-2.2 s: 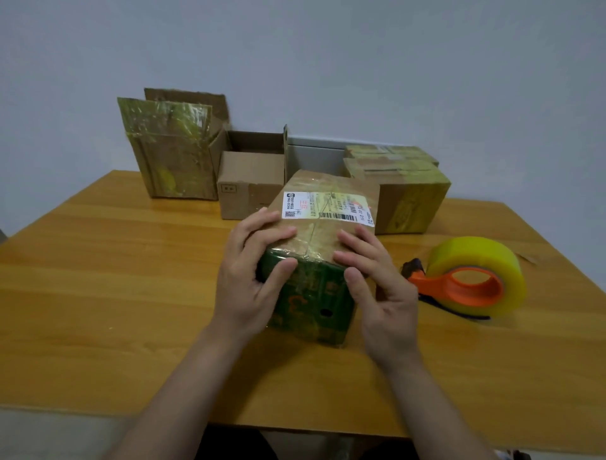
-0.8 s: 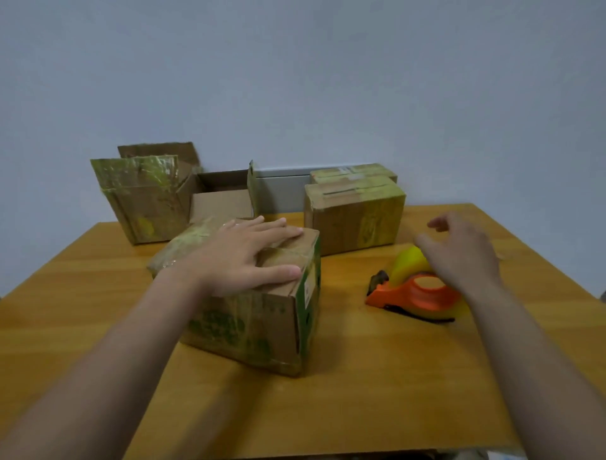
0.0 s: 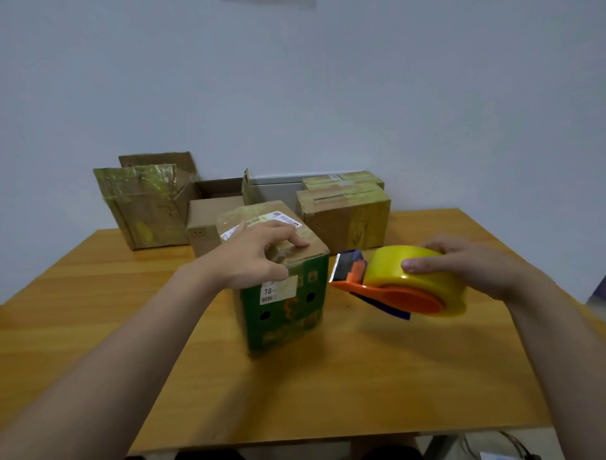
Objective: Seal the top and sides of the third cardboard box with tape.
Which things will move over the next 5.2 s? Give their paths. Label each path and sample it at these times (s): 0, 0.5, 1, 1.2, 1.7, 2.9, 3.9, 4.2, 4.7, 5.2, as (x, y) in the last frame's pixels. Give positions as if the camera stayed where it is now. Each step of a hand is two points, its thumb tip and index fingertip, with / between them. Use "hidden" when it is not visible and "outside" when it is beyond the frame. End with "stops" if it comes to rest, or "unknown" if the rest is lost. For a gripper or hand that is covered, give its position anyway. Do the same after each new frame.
orange tape dispenser with yellow tape roll: (407, 282) (406, 261) (360, 259) (350, 252) (337, 247) (348, 226) (312, 207) (311, 203) (318, 214) (319, 220)
left hand: (287, 271)/(308, 248) (311, 232)/(335, 212) (287, 238)/(300, 243) (277, 241)/(286, 241) (263, 251)/(257, 256) (235, 247)/(241, 250) (222, 261)/(225, 266) (222, 260)/(221, 265) (224, 230)/(220, 231) (223, 219)/(216, 219)
right hand: (394, 274)/(400, 266) (423, 255)/(396, 248) (366, 253)/(347, 240) (341, 236)/(341, 233) (302, 206)/(314, 217) (317, 181)/(331, 205) (277, 168)/(307, 188) (291, 166)/(312, 186) (307, 186)/(320, 206) (299, 193)/(317, 207)

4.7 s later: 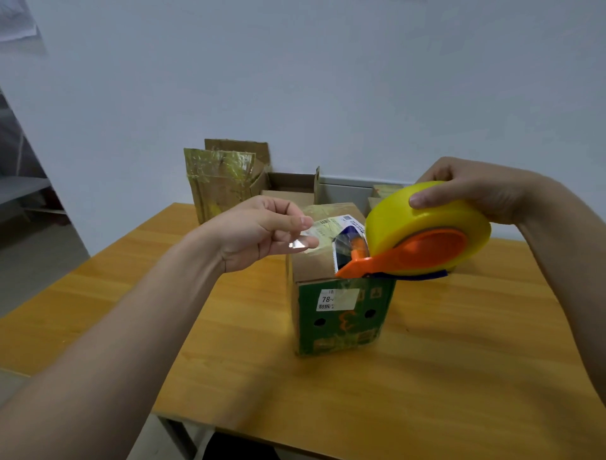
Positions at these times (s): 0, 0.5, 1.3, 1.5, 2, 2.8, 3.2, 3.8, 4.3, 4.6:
orange tape dispenser with yellow tape roll: (422, 233) (422, 240) (454, 244) (464, 235) (463, 233) (480, 235) (492, 241) (502, 247) (515, 245) (510, 251)
left hand: (308, 229)/(305, 230) (317, 220)/(309, 219) (295, 230)/(278, 231) (295, 245)/(293, 247) (295, 273)/(289, 270) (300, 276)/(298, 276) (305, 264)/(301, 265) (313, 250)/(310, 256) (321, 244)/(316, 248) (326, 243)/(318, 248)
right hand: (423, 202)/(418, 223) (413, 209)/(415, 224) (449, 204)/(456, 223) (462, 193)/(470, 216) (441, 189)/(453, 212) (445, 193)/(460, 212) (454, 207)/(474, 223) (467, 207)/(483, 227) (476, 199)/(495, 219) (482, 212)/(495, 226)

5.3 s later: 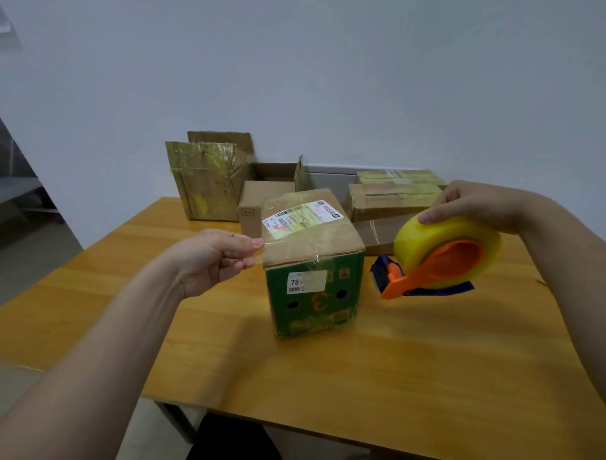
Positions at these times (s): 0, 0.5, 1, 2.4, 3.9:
orange tape dispenser with yellow tape roll: (442, 253) (426, 263) (418, 266) (392, 285) (393, 293)
left hand: (269, 245)/(262, 251) (262, 258)/(263, 261) (261, 267)/(260, 270) (351, 223)/(352, 219) (350, 226)/(346, 243)
right hand: (419, 221)/(437, 235) (414, 235)/(426, 249) (406, 240)/(410, 251) (379, 244)/(397, 269) (453, 290)/(410, 278)

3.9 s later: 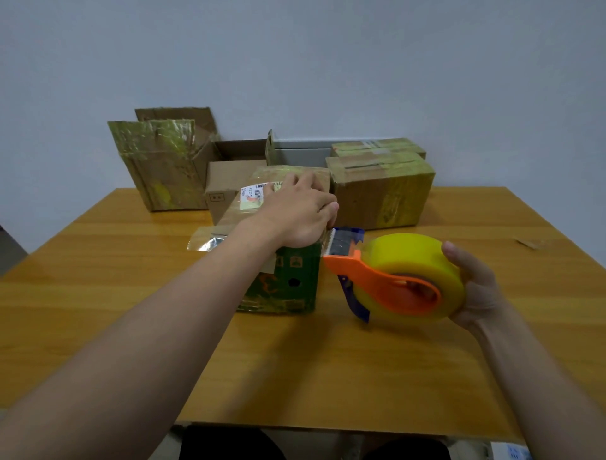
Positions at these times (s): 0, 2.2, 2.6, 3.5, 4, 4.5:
green and brown cardboard box with shipping label: (279, 247) (279, 247) (279, 247) (271, 245) (267, 240) (267, 241)
orange tape dispenser with yellow tape roll: (403, 276) hidden (402, 251) stops
left hand: (335, 203)/(332, 222) (327, 197)/(330, 185) (335, 199)/(324, 195) (289, 204)/(292, 193) (267, 215)/(282, 186) (210, 208)/(250, 214)

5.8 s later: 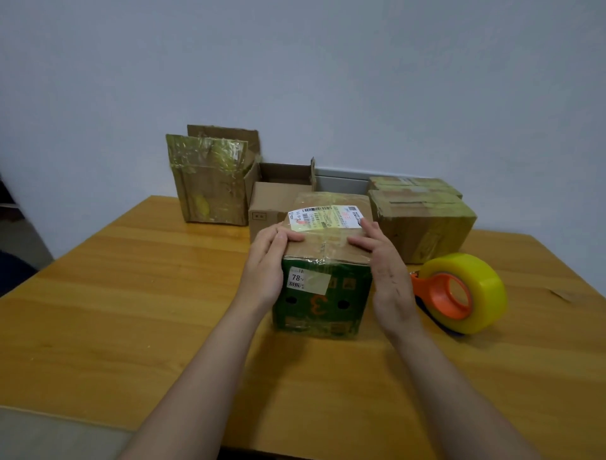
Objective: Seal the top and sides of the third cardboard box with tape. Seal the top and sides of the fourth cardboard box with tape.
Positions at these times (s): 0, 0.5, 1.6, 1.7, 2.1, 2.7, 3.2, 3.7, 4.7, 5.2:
green and brown cardboard box with shipping label: (325, 266) (327, 263) (324, 261) (323, 260) (328, 260) (405, 163) (593, 192) (527, 246) (518, 233) (518, 233)
small brown cardboard box: (280, 195) (280, 195) (280, 195) (280, 195) (280, 195) (280, 195) (280, 195) (280, 195) (275, 202) (291, 212)
left hand: (283, 231)/(303, 240) (303, 224)/(311, 229) (324, 251)/(328, 241) (306, 234)/(317, 225) (284, 230)/(284, 213) (327, 167)/(329, 146) (560, 199)/(546, 172) (500, 228)/(490, 211) (319, 188)/(313, 161) (290, 202)/(292, 186)
right hand: (370, 247)/(348, 237) (371, 249)/(350, 237) (358, 256)/(342, 241) (366, 251)/(347, 235) (380, 246)/(377, 222) (468, 186)/(504, 133) outside (564, 235)/(594, 222) (365, 222)/(372, 199) (340, 235)/(351, 213)

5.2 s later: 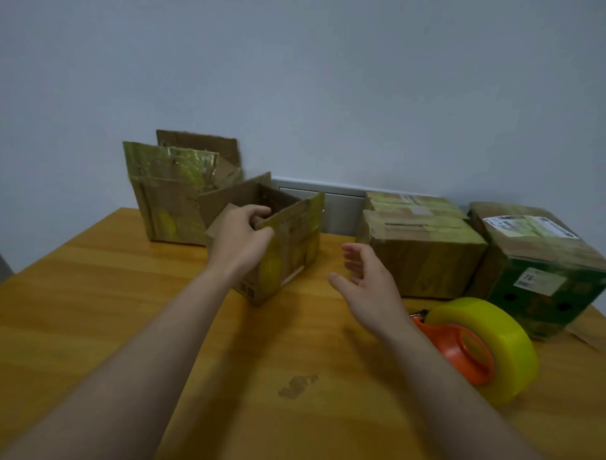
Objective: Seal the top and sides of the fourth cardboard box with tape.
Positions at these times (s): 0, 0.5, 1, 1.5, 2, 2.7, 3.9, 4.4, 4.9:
small brown cardboard box: (270, 239) (292, 327) (312, 349) (309, 355) (314, 360) (358, 383) outside stops
left hand: (268, 227)/(273, 208) (233, 321)/(255, 330) (270, 305)/(280, 243) (301, 307)/(290, 303) (314, 309)/(308, 280) (356, 327)/(341, 294) (350, 315)/(343, 307) (348, 316)/(338, 297) (362, 322)/(344, 300)
right hand: (328, 271)/(341, 243) (337, 315)/(334, 286) (372, 320)/(369, 360) (365, 324)/(387, 284) (367, 331)/(361, 305) (486, 347)/(498, 344) (520, 378)/(486, 318) (520, 378)/(486, 321) (524, 388)/(490, 330)

